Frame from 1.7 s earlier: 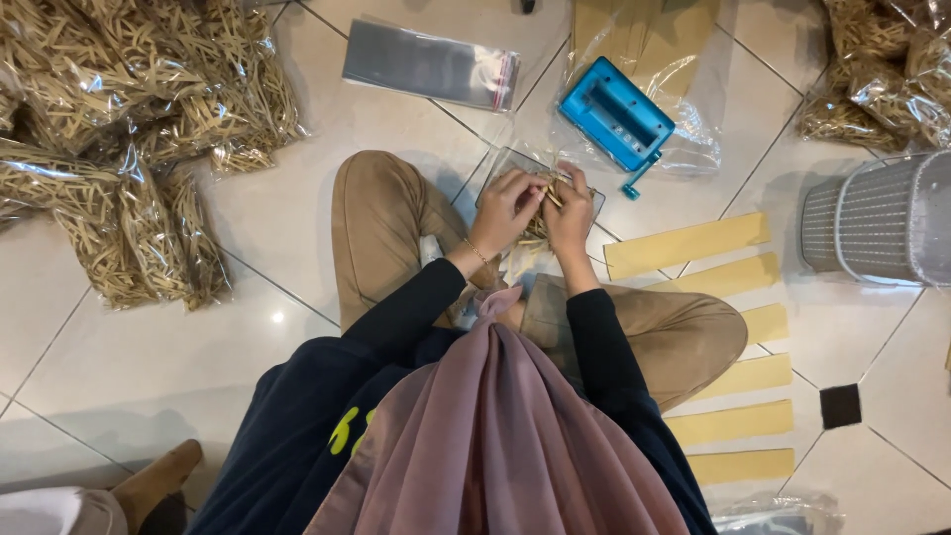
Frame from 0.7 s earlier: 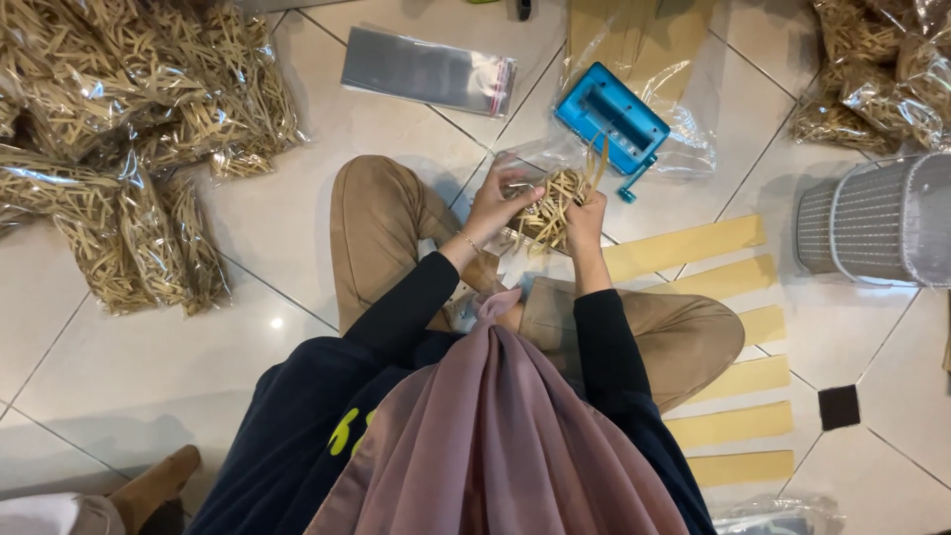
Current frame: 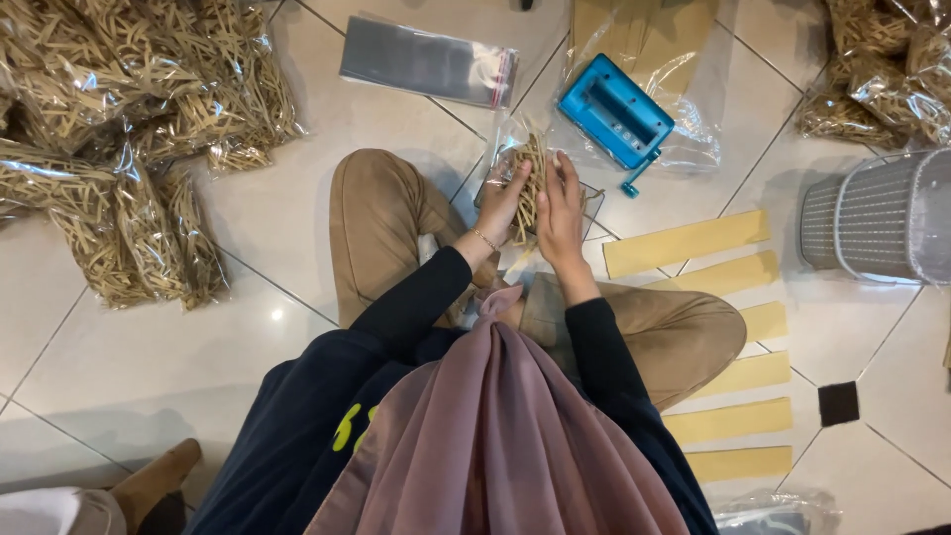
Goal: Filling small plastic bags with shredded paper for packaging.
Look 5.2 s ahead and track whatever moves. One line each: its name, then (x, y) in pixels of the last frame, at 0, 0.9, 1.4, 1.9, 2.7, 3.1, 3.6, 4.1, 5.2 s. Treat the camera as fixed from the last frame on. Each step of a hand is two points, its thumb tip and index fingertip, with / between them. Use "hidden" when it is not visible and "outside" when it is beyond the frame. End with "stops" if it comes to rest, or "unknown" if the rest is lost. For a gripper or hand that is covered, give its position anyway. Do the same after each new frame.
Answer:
clear plastic bag: (520, 163) (524, 163) (531, 163) (525, 163) (520, 160) (533, 166) (533, 168) (495, 134) (474, 137)
bunch of shredded brown paper: (526, 181) (533, 178) (540, 187) (529, 173) (531, 175) (542, 180) (550, 187) (556, 194) (550, 180)
left hand: (544, 148)/(521, 151) (543, 157)/(540, 163) (562, 169)/(529, 151) (537, 163)/(523, 153) (540, 153)/(517, 146) (551, 156)/(545, 171) (567, 172)/(551, 186) (457, 108)/(447, 79) (563, 182)/(527, 137)
right hand: (545, 191)/(547, 157) (519, 198)/(534, 177) (552, 190)/(552, 184) (522, 192)/(529, 173) (517, 206)/(552, 165) (559, 188)/(567, 175) (546, 182)/(565, 179) (558, 196)/(571, 190) (555, 178)/(585, 169)

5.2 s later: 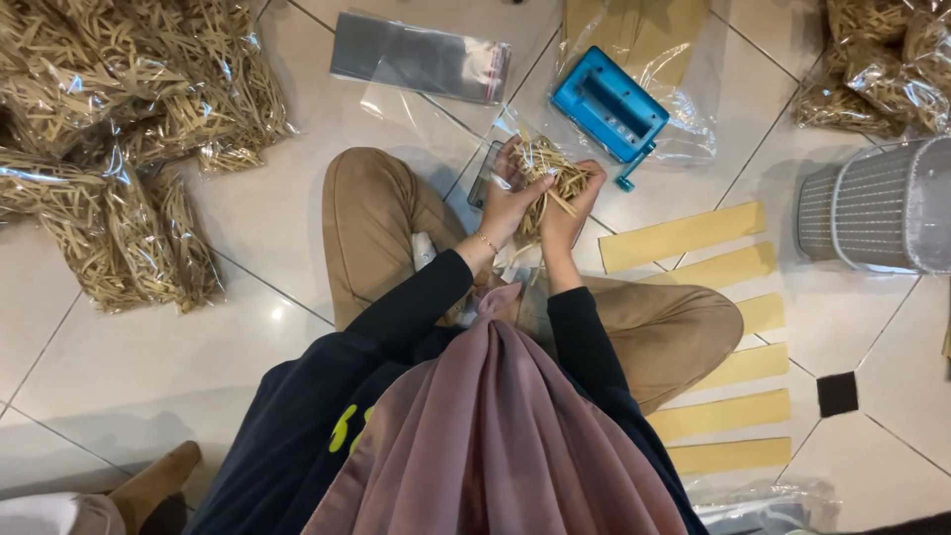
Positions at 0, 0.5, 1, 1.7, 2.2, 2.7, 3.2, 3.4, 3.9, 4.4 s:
clear plastic bag: (468, 137) (500, 153) (492, 147) (503, 139) (502, 138) (511, 124) (490, 134) (488, 138) (482, 134) (478, 135)
bunch of shredded brown paper: (545, 178) (538, 177) (522, 167) (527, 162) (522, 159) (523, 146) (535, 168) (533, 170) (515, 159) (512, 156)
left hand: (559, 181)/(522, 135) (536, 151)/(504, 118) (528, 145)/(497, 117) (561, 174)/(535, 144) (538, 154)/(512, 134) (564, 185)/(550, 154) (429, 88)/(415, 70) (424, 88)/(411, 81) (541, 159)/(515, 132) (533, 155)/(498, 129)
right hand: (551, 177)/(581, 167) (546, 181)/(559, 172) (541, 194)/(532, 161) (545, 173)/(555, 169) (545, 188)/(566, 177) (540, 173)/(541, 164) (563, 191)/(563, 176) (564, 189)/(562, 180) (538, 186)/(544, 175) (553, 195)/(555, 180)

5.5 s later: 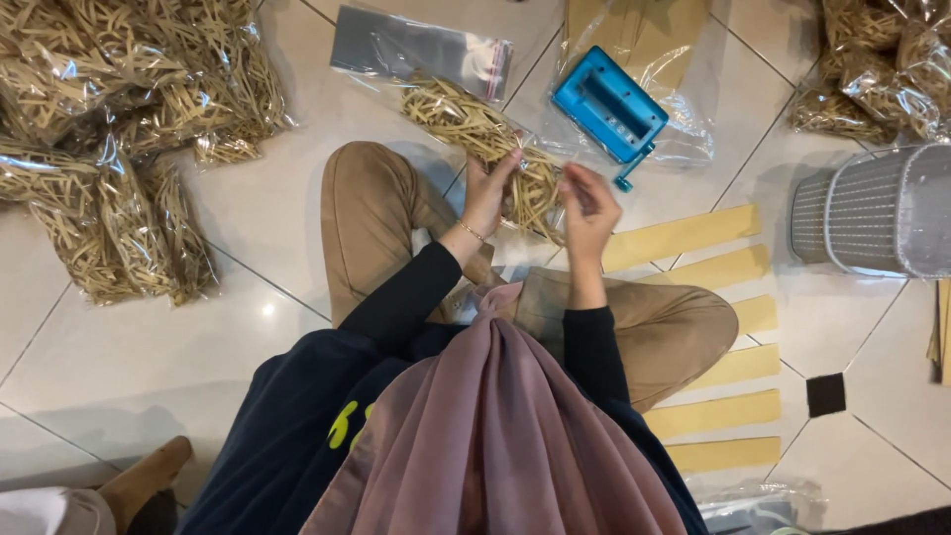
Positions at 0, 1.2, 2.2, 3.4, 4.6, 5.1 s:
clear plastic bag: (453, 119) (443, 121) (465, 121) (489, 133) (483, 119) (471, 115)
bunch of shredded brown paper: (475, 137) (464, 138) (480, 136) (498, 140) (486, 127) (474, 122)
left hand: (531, 147)/(503, 127) (505, 154)/(469, 130) (525, 138)/(491, 125) (424, 93)/(419, 95) (513, 136)/(503, 131) (481, 133)/(483, 124)
right hand: (559, 183)/(568, 165) (642, 222)/(642, 222) (541, 182)/(543, 176) (563, 175)/(554, 164) (540, 186)/(532, 162) (548, 172)/(537, 153)

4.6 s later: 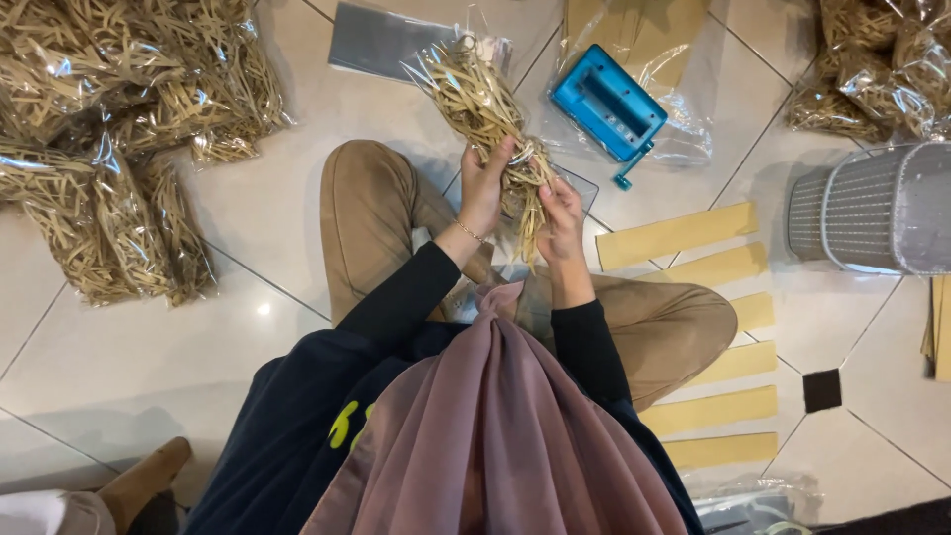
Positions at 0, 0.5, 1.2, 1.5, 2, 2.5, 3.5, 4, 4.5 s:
clear plastic bag: (483, 116) (471, 112) (441, 128) (448, 124) (453, 126) (462, 119) (455, 118) (447, 120) (444, 117)
bunch of shredded brown paper: (486, 125) (474, 120) (445, 132) (452, 127) (456, 128) (462, 122) (455, 119) (447, 120) (444, 117)
left hand: (513, 133)/(503, 128) (481, 130)/(483, 122) (500, 138)/(466, 130) (502, 135)/(465, 123) (500, 138)/(484, 133) (534, 164)/(503, 138) (520, 149)/(492, 129) (514, 144)/(483, 133) (503, 135)/(472, 125)
right hand: (540, 184)/(532, 160) (548, 170)/(537, 151) (514, 208)/(572, 143) (537, 192)/(571, 167) (514, 186)/(516, 160) (519, 178)/(516, 174) (541, 174)/(535, 161) (546, 177)/(549, 167) (522, 199)/(523, 197)

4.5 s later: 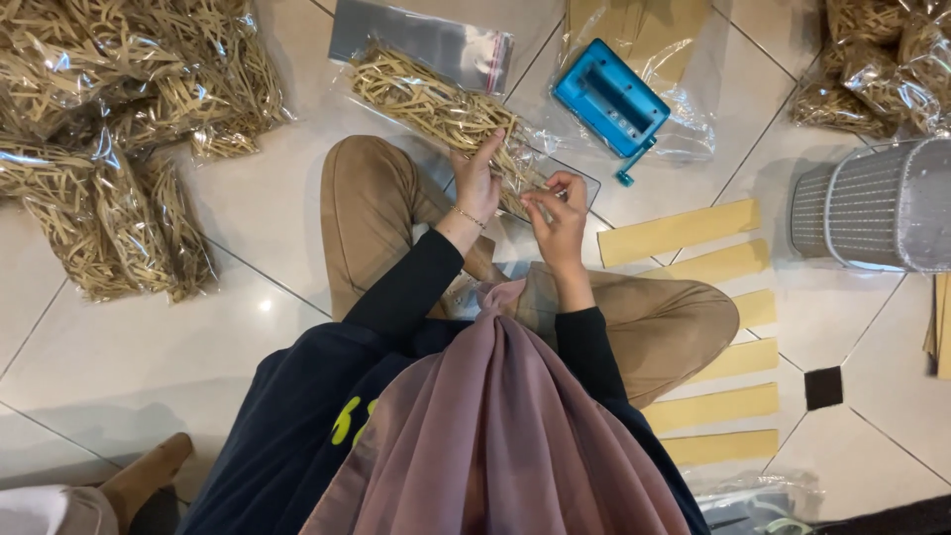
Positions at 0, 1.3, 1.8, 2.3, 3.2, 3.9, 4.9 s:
clear plastic bag: (443, 113) (432, 129) (430, 133) (431, 135) (423, 141) (419, 140) (399, 110)
bunch of shredded brown paper: (443, 113) (432, 129) (430, 133) (431, 135) (423, 141) (419, 140) (399, 110)
clear plastic shredder tray: (538, 184) (538, 184) (538, 184) (538, 184) (537, 212) (535, 221) (531, 228)
few loose paper strips: hidden hidden hidden hidden hidden (500, 231) (542, 229)
left hand: (502, 130)/(472, 121) (484, 148)/(465, 141) (480, 149)/(466, 142) (482, 149)/(464, 148) (489, 153)/(446, 143) (484, 161)/(442, 145) (476, 152)/(421, 124)
right hand: (522, 195)/(523, 193) (520, 206)/(518, 197) (496, 194)/(501, 180) (532, 195)/(525, 186) (486, 221)/(497, 223) (504, 241)/(505, 236) (568, 249)/(563, 242)

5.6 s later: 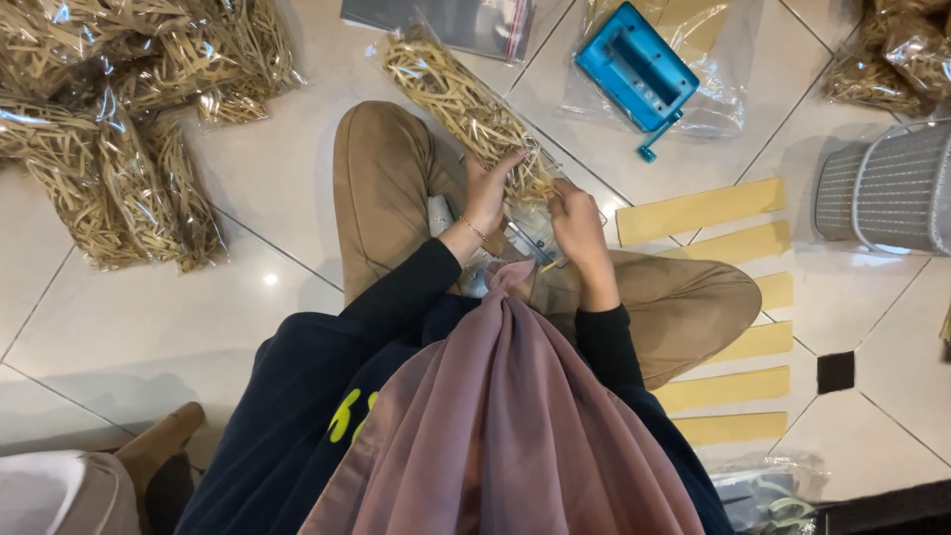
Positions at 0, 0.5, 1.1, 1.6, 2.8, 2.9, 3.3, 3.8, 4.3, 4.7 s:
clear plastic bag: (464, 110) (473, 123) (458, 124) (466, 124) (472, 123) (465, 122) (461, 120) (451, 108) stops
bunch of shredded brown paper: (464, 110) (473, 123) (458, 124) (466, 124) (472, 123) (465, 122) (461, 120) (451, 108) stops
left hand: (525, 150)/(488, 127) (519, 153)/(505, 143) (523, 150)/(488, 131) (540, 172)/(502, 147) (540, 170)/(506, 145) (532, 167)/(498, 141) (528, 161)/(492, 138) (520, 159)/(478, 133) (519, 158)/(477, 131) (529, 156)/(485, 130)
right hand: (554, 195)/(544, 196) (559, 192)/(551, 180) (542, 186)/(531, 162) (527, 169)/(529, 170) (540, 180)/(538, 172) (538, 182)/(526, 169) (540, 183)/(529, 161) (552, 254)/(542, 251) (568, 195)/(574, 178) (543, 185)/(541, 179)

